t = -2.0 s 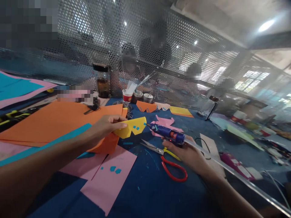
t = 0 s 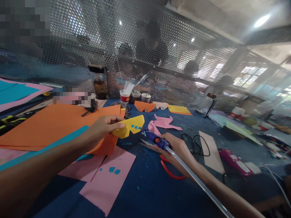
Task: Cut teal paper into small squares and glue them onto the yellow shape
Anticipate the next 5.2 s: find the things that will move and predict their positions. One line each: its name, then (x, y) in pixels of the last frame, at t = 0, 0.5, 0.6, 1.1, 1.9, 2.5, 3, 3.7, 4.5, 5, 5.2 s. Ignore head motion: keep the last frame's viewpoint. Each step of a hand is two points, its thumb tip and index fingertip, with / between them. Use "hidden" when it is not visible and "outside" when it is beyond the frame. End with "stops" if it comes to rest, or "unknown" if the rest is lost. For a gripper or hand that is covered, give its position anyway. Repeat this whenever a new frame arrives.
yellow paper shape: (129, 125) (129, 125) (129, 125) (129, 125) (129, 126) (131, 128) (133, 129) (139, 141) (140, 143) (144, 135) (144, 134)
blue hot glue gun: (157, 140) (156, 140) (156, 141) (156, 141) (157, 141) (172, 128) (171, 127) (171, 125) (171, 126) (177, 123) (175, 124)
left hand: (128, 124)/(126, 124) (128, 125)/(127, 124) (128, 125)/(127, 125) (128, 124)/(126, 124) (128, 124)/(126, 125) (129, 127)/(128, 126) (130, 127)/(130, 127) (136, 138)/(136, 137) (137, 139)/(137, 138) (134, 133)/(134, 125) (133, 131)/(133, 123)
right hand: (158, 148)/(157, 142) (157, 146)/(157, 142) (156, 146)/(157, 143) (158, 148)/(157, 142) (156, 146)/(157, 143) (162, 134)/(160, 132) (161, 134)/(160, 129) (160, 133)/(160, 131) (159, 135)/(158, 133) (163, 132)/(163, 130) (163, 132)/(163, 129)

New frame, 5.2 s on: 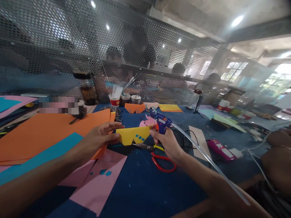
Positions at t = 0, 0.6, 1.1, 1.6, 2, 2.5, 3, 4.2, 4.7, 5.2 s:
yellow paper shape: (133, 134) (133, 137) (132, 140) (128, 136) (126, 132) (124, 130) (123, 131) (126, 131) stops
blue hot glue gun: (161, 121) (163, 121) (160, 123) (159, 122) (158, 126) (154, 132) (151, 135) (139, 150) stops
left hand: (122, 133)/(122, 125) (120, 138)/(123, 132) (121, 140)/(122, 134) (119, 136)/(119, 134) (116, 134)/(116, 132) (115, 132)/(115, 130) (115, 134)/(115, 131) (117, 133)/(110, 136) stops
right hand: (150, 131)/(151, 127) (149, 130)/(151, 129) (148, 132)/(149, 129) (147, 132)/(149, 129) (146, 134)/(147, 133) (144, 139)/(144, 138) (143, 143)/(143, 142) (134, 159)/(141, 155) stops

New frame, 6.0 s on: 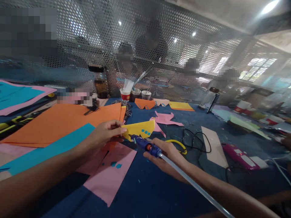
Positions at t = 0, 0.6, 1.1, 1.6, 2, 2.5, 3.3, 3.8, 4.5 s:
blue hot glue gun: (149, 147) (148, 147) (148, 147) (148, 148) (152, 141) (156, 137) (152, 142) (150, 143) (148, 146)
left hand: (129, 128)/(124, 129) (129, 129)/(124, 130) (129, 129)/(125, 130) (129, 129)/(126, 126) (127, 126)/(126, 123) (125, 123)/(125, 120) (127, 124)/(127, 121) (128, 126)/(128, 123) (128, 126)/(130, 123)
right hand: (145, 154)/(151, 153) (145, 154)/(151, 153) (145, 154)/(151, 153) (145, 155)/(151, 154) (149, 148)/(156, 149) (152, 143)/(154, 142) (149, 148)/(158, 150) (147, 152)/(155, 151) (145, 153)/(153, 154)

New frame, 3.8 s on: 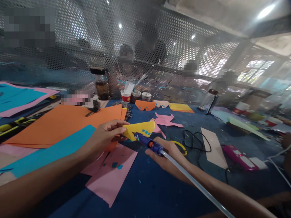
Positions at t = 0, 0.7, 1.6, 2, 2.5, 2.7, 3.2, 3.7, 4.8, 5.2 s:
right hand: (147, 152)/(155, 152) (146, 154)/(153, 154) (145, 155)/(151, 154) (145, 154)/(152, 154) (145, 154)/(153, 155) (145, 154)/(153, 155) (146, 155)/(153, 155) (146, 155)/(153, 154) (145, 155)/(154, 155) (144, 161)/(148, 160)

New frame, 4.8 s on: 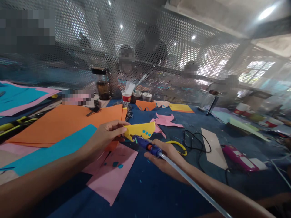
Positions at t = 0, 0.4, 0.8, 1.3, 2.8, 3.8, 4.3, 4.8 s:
blue hot glue gun: (150, 147) (150, 150) (143, 165) (143, 167) (152, 150) (149, 151) stops
right hand: (146, 154)/(155, 155) (144, 160)/(148, 160) (143, 177)/(151, 172) (143, 180)/(149, 175) (150, 158)/(151, 152) (150, 158)/(150, 152) stops

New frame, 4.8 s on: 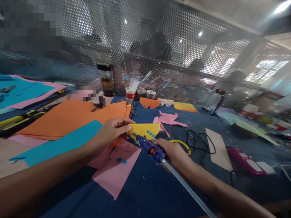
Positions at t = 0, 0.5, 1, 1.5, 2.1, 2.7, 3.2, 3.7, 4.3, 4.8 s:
yellow paper shape: (144, 130) (144, 129) (144, 130) (144, 130) (142, 128) (142, 127) (141, 127) (140, 124) (141, 126) (143, 128)
left hand: (134, 126)/(135, 123) (134, 126)/(136, 124) (134, 126)/(136, 124) (134, 126)/(136, 123) (132, 124)/(133, 121) (132, 123)/(133, 120) (132, 123)/(133, 120) (130, 121)/(130, 119) (132, 123)/(132, 121) (134, 125)/(134, 123)

